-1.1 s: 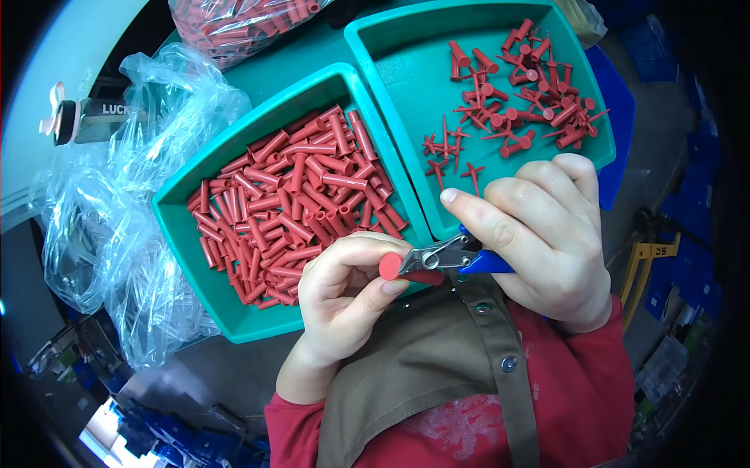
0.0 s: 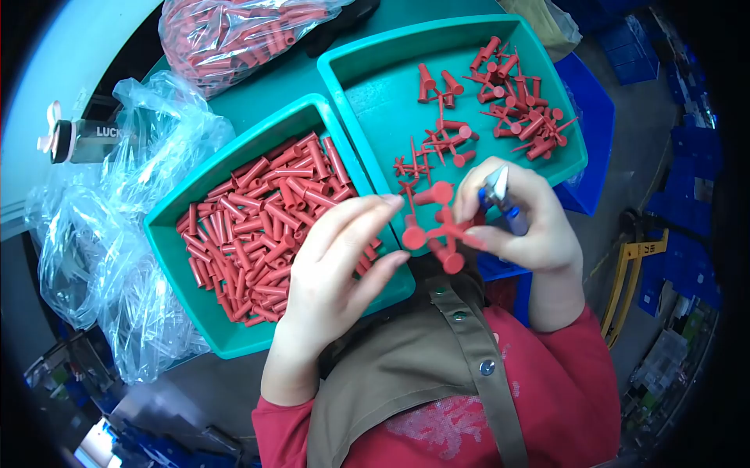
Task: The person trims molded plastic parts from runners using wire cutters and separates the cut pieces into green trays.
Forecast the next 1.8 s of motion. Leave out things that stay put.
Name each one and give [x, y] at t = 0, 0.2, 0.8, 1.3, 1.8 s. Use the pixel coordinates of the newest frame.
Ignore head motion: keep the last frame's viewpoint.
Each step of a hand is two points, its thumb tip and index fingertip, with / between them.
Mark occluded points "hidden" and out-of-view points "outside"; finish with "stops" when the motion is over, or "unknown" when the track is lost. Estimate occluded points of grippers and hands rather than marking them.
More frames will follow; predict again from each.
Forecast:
blue-handled wire cutters: [502, 197] [489, 190] [417, 285] [420, 291] [405, 313]
red plastic runner with four molded parts: [442, 228] [397, 230] [376, 243] [372, 264] [361, 291]
left hand: [393, 254]/[393, 206] [365, 249]/[368, 225] [347, 260]/[355, 236] [349, 275]/[360, 247] [341, 310]/[338, 289]
right hand: [466, 242]/[470, 210] [454, 238]/[449, 196] [434, 322]/[414, 319] [433, 321]/[424, 328] [429, 339]/[425, 352]

